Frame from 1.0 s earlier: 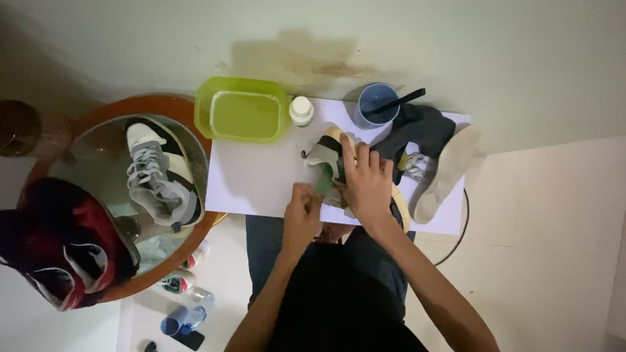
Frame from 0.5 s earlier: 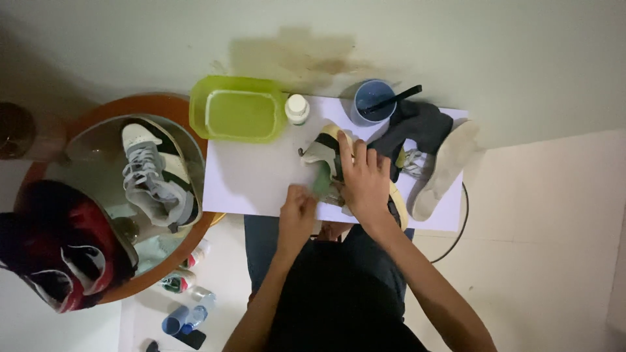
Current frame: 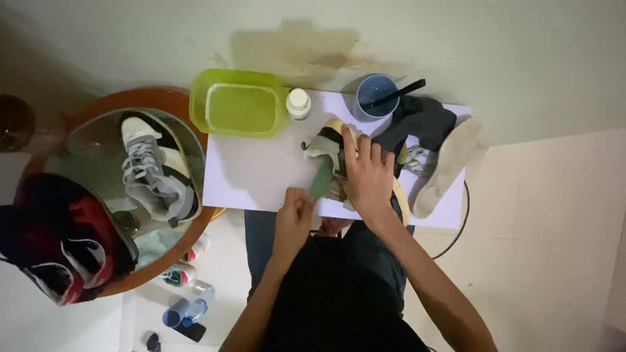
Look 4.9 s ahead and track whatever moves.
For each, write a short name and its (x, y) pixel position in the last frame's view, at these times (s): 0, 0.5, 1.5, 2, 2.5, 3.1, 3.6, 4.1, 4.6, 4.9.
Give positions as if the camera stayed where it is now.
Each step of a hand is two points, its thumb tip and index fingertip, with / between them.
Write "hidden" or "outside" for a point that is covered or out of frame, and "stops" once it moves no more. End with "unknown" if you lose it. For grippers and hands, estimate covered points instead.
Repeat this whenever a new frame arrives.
green scrub brush: (319, 185) (320, 198) (322, 192) (323, 191) (297, 203) (310, 189) (308, 194) (322, 184) (328, 190) (327, 183)
left hand: (308, 200)/(306, 202) (311, 209)/(309, 212) (311, 202)/(310, 205) (313, 203)/(311, 206) (289, 211)/(289, 207) (305, 197)/(299, 195) (305, 201)/(300, 198) (318, 191)/(309, 192) (328, 195)/(316, 199) (325, 192)/(313, 198)
right hand: (353, 160)/(346, 129) (346, 164)/(346, 129) (366, 152)/(347, 127) (362, 158)/(347, 127) (348, 188)/(343, 131) (339, 188)/(339, 138) (331, 204)/(339, 181) (336, 190)/(335, 187) (340, 189)/(344, 196) (339, 186)/(340, 192)

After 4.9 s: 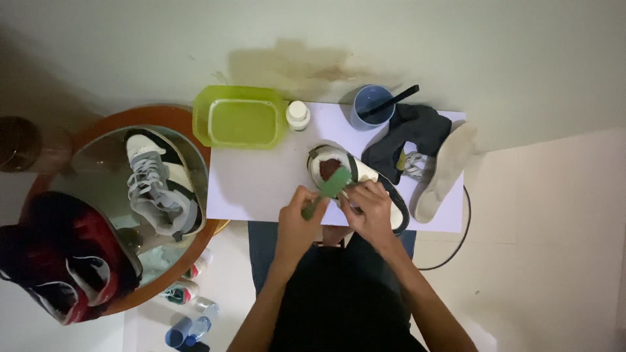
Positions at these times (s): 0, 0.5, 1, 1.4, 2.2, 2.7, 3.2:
green scrub brush: (328, 190) (319, 199) (307, 195) (307, 191) (312, 187) (320, 191) (299, 188)
left hand: (326, 199)/(315, 205) (318, 207)/(305, 212) (309, 200)/(299, 206) (308, 197)/(295, 204) (314, 196)/(301, 199) (317, 197)/(307, 200) (292, 196)/(294, 195)
right hand: (340, 193)/(341, 199) (340, 193)/(343, 199) (340, 194)/(339, 194) (339, 194)/(340, 191) (327, 193)/(334, 194) (328, 193)/(334, 195) (323, 196)/(331, 193)

